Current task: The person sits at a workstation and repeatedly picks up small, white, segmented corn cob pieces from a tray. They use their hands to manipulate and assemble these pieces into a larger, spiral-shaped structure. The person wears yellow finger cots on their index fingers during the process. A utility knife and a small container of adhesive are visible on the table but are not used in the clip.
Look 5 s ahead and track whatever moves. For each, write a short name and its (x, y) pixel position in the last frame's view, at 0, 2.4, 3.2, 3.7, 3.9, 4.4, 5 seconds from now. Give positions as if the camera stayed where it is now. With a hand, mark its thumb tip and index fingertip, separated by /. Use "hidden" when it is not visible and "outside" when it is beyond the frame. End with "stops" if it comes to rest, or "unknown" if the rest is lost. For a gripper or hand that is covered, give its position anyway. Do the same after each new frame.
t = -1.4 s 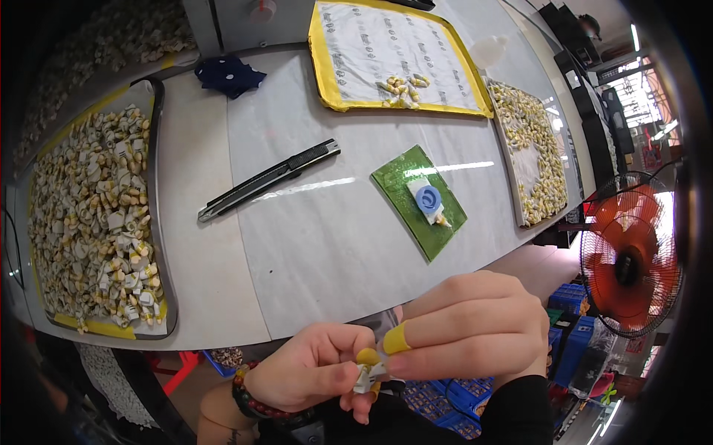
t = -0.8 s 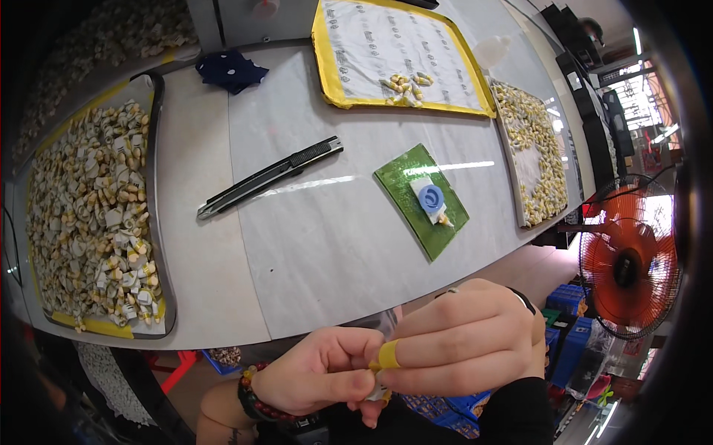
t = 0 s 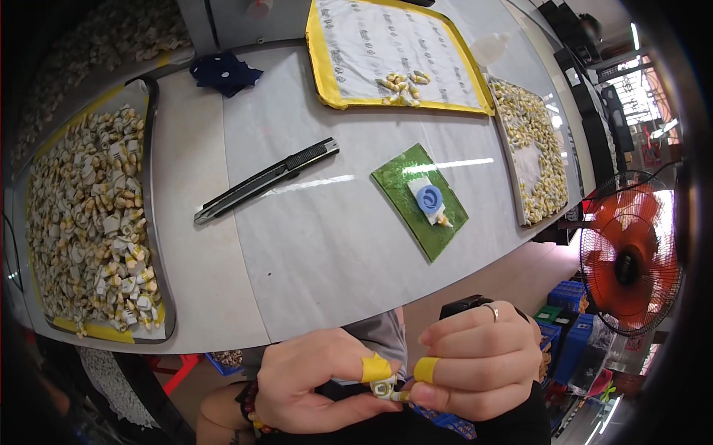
white and yellow figurine body: (383, 389) (340, 399) (369, 392) (376, 397) (375, 398) (372, 389) (367, 389)
small white and yellow limb piece: (402, 396) (360, 413) (396, 398) (398, 401) (397, 404) (395, 396) hidden
small white and yellow limb piece: hidden hidden (394, 378) (383, 385) (384, 387) (386, 377) (381, 402)
left hand: (394, 398)/(387, 368) (346, 423)/(332, 371) (376, 406)/(376, 368) (377, 399)/(374, 384) (375, 399)/(373, 385) (393, 389)/(370, 366) (369, 404)/(379, 370)
right hand: (424, 385)/(419, 388) (456, 203)/(452, 195) (408, 369)/(412, 361) (389, 380)/(404, 379) (387, 384)/(405, 380) (387, 376)/(402, 374) (390, 389)/(388, 378)

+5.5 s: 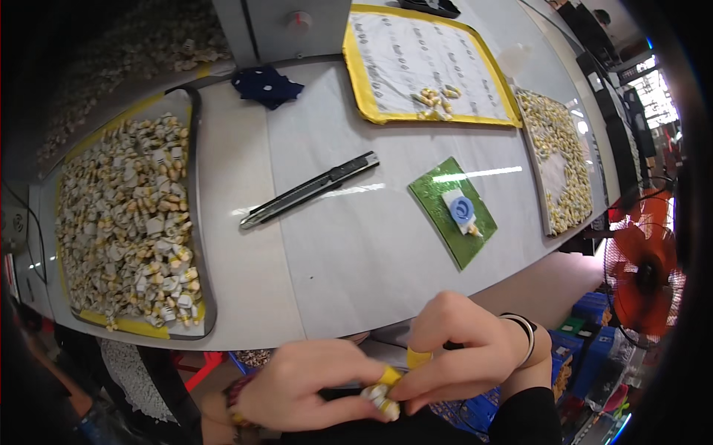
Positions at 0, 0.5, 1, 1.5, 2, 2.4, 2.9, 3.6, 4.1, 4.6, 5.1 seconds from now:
white and yellow figurine body: hidden hidden hidden hidden (360, 395) (370, 380) (382, 366) (410, 363) (420, 359) (416, 372) (386, 384)
small white and yellow limb piece: hidden hidden hidden hidden hidden hidden (461, 222) hidden hidden (430, 381) (402, 396)
left hand: (371, 411)/(379, 384) (107, 111)/(114, 72) (139, 86)/(135, 63) outside (346, 420)/(374, 377) (356, 402)/(384, 360) (366, 375)/(392, 353) (395, 354)/(411, 357) (410, 367)/(421, 349) (419, 388)/(414, 353) (390, 412)/(387, 364)
right hand: (409, 407)/(403, 390) (456, 368)/(463, 352) (500, 297)/(512, 281) (451, 108)/(452, 101) (474, 122)/(472, 117) (486, 211)/(485, 205) (483, 225)/(477, 219) (438, 351)/(438, 341) (445, 353)/(443, 343) (451, 372)/(443, 371) (572, 168)/(574, 155)

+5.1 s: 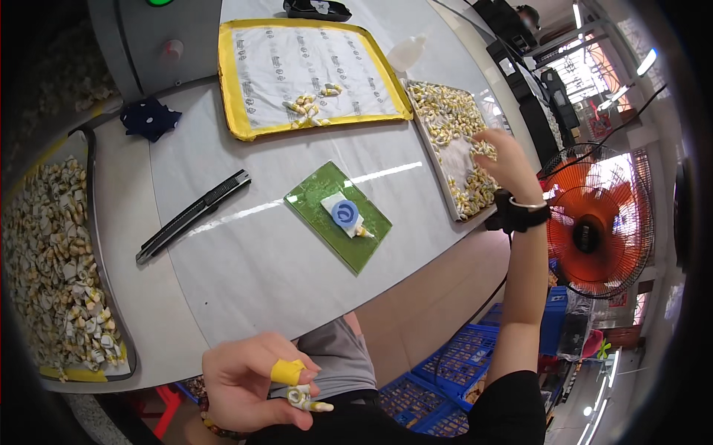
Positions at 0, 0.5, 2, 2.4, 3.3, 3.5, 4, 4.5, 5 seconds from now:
white and yellow figurine body: (300, 397) (284, 395) (276, 402) (278, 400) (317, 405) (321, 406) (322, 409) (306, 388) (320, 400)
small white and yellow limb piece: (320, 407) (305, 404) (296, 416) (299, 412) (343, 410) (345, 410) (346, 412) (303, 396) hidden
small white and yellow limb piece: hidden hidden (355, 224) (349, 260) (327, 393) (325, 394) (327, 398) (320, 399) (335, 412)
left hand: (313, 424)/(295, 378) (295, 423)/(278, 372) (290, 431)/(276, 379) (294, 427)/(272, 377) (341, 411)/(311, 388) (337, 410)/(308, 391) (336, 407)/(309, 390) (315, 409)/(306, 369) (326, 416)/(324, 389)
right hand: (479, 152)/(480, 139) (473, 158)/(474, 152) (368, 218)/(367, 210) (371, 210)/(365, 207) (338, 386)/(342, 385) (332, 389)/(337, 386) (333, 391)/(338, 389) (335, 386)/(327, 379) (336, 414)/(324, 396)

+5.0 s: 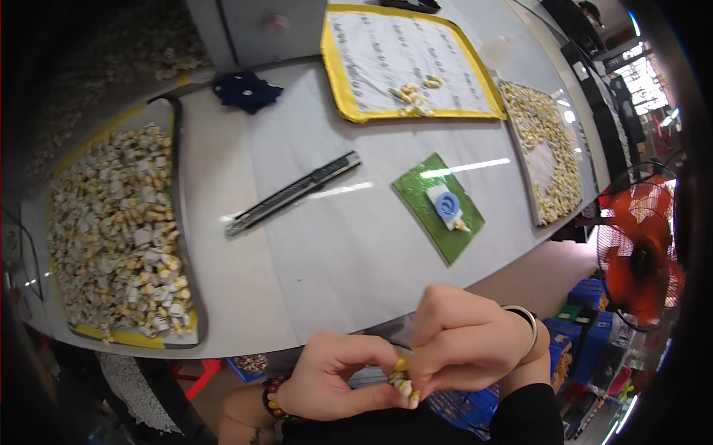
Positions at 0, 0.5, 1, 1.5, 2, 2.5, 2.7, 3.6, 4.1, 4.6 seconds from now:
white and yellow figurine body: hidden hidden hidden hidden (353, 398) (346, 392) (347, 392) (368, 362) (382, 367) (393, 378)
small white and yellow limb piece: hidden hidden hidden hidden hidden hidden hidden (457, 220) (388, 357) hidden
left hand: (400, 402)/(405, 374) (74, 136)/(74, 105) (131, 95)/(124, 82) (60, 265)/(76, 239) (348, 412)/(372, 388) (325, 415)/(367, 376) (323, 414)/(366, 372) (341, 361)/(378, 350) (362, 350)/(389, 362) (378, 371)/(396, 366)
right hand: (415, 400)/(411, 381) (480, 354)/(492, 321) (509, 295)/(518, 287) (498, 128)/(499, 124) (439, 87)/(436, 82) (489, 168)/(479, 156) (483, 199)/(481, 192) (475, 221)/(467, 209) (414, 347)/(407, 348) (419, 364)/(410, 359)

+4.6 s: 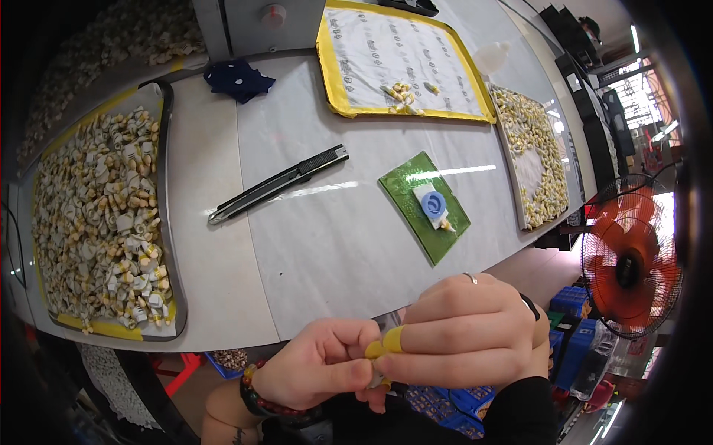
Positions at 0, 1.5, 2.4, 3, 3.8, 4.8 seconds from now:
white and yellow figurine body: (377, 377) (328, 370) (321, 357) (323, 363) (321, 365) (381, 386)
small white and yellow limb piece: hidden (347, 378) (340, 364) (344, 374) (340, 379) (400, 395)
small white and yellow limb piece: hidden hidden hidden (475, 190) (445, 212) (391, 375)
left hand: (361, 370)/(378, 365) (346, 390)/(325, 346) (341, 379)/(321, 337) (343, 391)/(323, 345) (343, 388)/(324, 345) (389, 396)/(382, 370)
right hand: (403, 363)/(394, 358) (533, 151)/(537, 148) (509, 120)/(510, 107) (491, 194)/(478, 179) (464, 214)/(457, 203) (396, 372)/(413, 368)

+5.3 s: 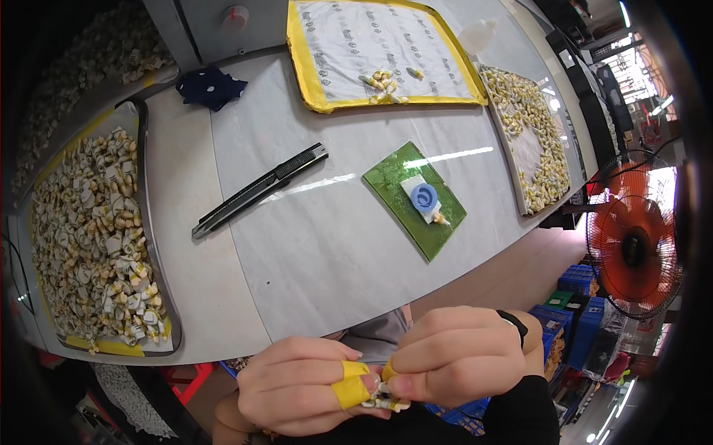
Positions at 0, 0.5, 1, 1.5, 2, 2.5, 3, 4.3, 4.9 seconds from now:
white and yellow figurine body: (377, 399) (354, 383) (365, 389) (370, 388) (370, 387) (373, 386) (157, 398) hidden hidden
small white and yellow limb piece: (398, 405) (345, 401) (362, 396) (366, 390) (366, 388) (371, 387) hidden hidden hidden
small white and yellow limb piece: (384, 387) (368, 397) (382, 407) (383, 406) (382, 403) (388, 402) hidden hidden hidden
left hand: (389, 404)/(372, 381) (364, 387)/(365, 359) (369, 407)/(372, 385) (371, 408)/(375, 386) (372, 411)/(376, 381) (370, 405)/(374, 386) (164, 378)/(145, 356) (106, 94)/(104, 71) outside
right hand: (387, 385)/(402, 381) (398, 379)/(399, 377) (389, 394)/(380, 390) (385, 401)/(379, 387) (395, 399)/(385, 390) (389, 395)/(387, 386) (416, 381)/(410, 363) (485, 258)/(495, 252) (416, 65)/(416, 61)

